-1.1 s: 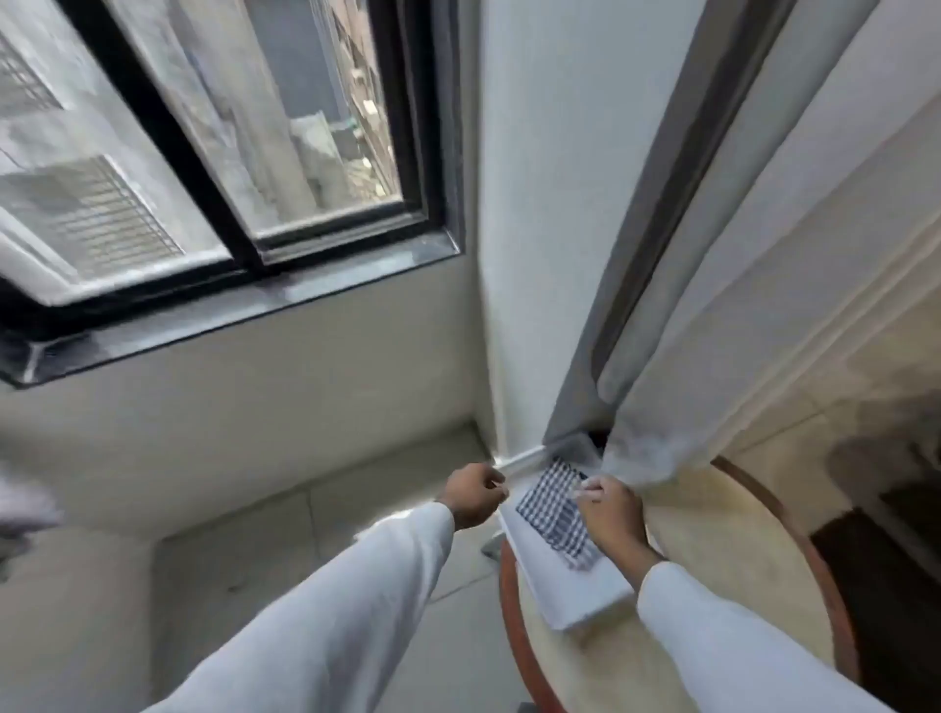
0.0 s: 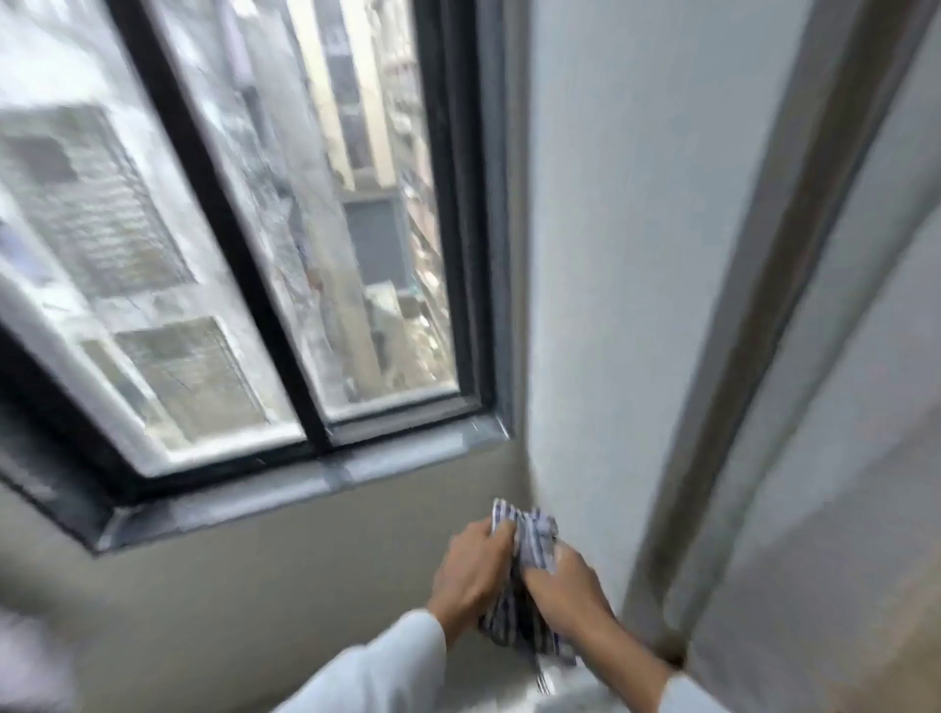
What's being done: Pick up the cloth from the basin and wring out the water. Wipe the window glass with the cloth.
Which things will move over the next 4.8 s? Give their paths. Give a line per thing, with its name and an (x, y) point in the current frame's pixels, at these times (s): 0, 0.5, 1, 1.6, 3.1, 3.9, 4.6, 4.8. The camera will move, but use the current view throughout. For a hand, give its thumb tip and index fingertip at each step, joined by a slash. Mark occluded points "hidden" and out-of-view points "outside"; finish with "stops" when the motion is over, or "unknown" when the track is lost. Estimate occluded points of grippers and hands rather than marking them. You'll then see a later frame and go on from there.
black and white checkered cloth: (523, 576) (131, 98) outside outside outside (321, 102) outside (289, 25)
left hand: (508, 522)/(519, 561) (89, 79)/(112, 90) outside outside outside outside stops
right hand: (519, 557)/(524, 556) (72, 122)/(138, 24) (64, 25)/outside (4, 49)/outside (15, 22)/outside (341, 150)/(298, 103) outside (292, 68)/(251, 12)

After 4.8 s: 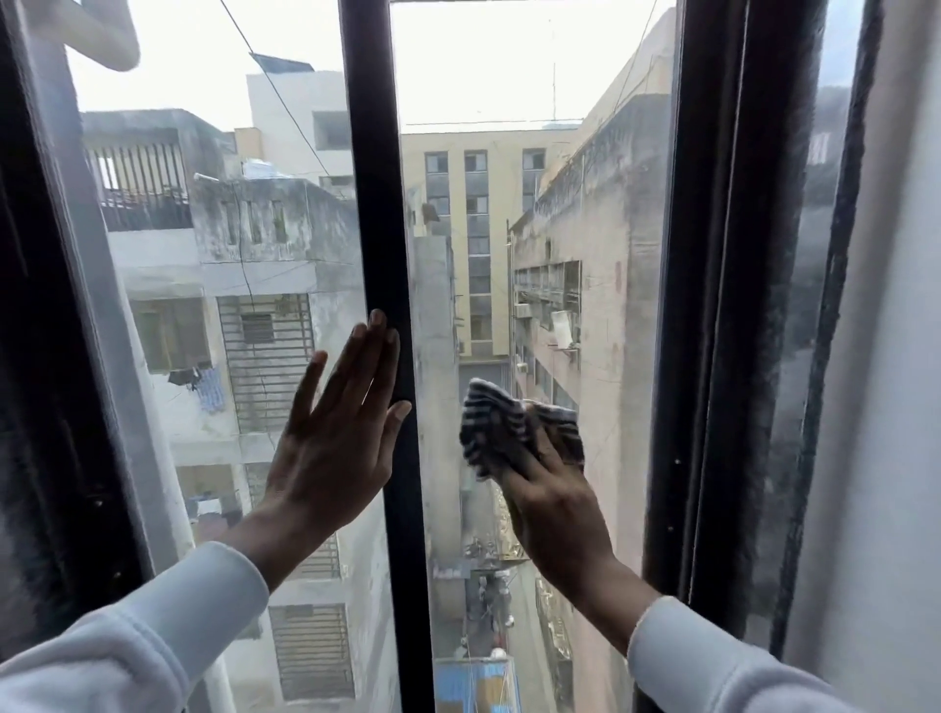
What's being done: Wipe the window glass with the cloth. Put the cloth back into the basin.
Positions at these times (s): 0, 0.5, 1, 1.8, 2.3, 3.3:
black and white checkered cloth: (516, 432) (476, 374) (527, 262) (491, 419) (447, 446) hidden
left hand: (394, 397)/(378, 325) (391, 398)/(378, 327) (385, 396)/(374, 329) (388, 393)/(390, 331) (347, 349)/(354, 414) outside
right hand: (509, 467)/(484, 424) (484, 408)/(448, 365) (513, 300)/(503, 268) (506, 382)/(479, 353) (545, 385)/(509, 374) unknown

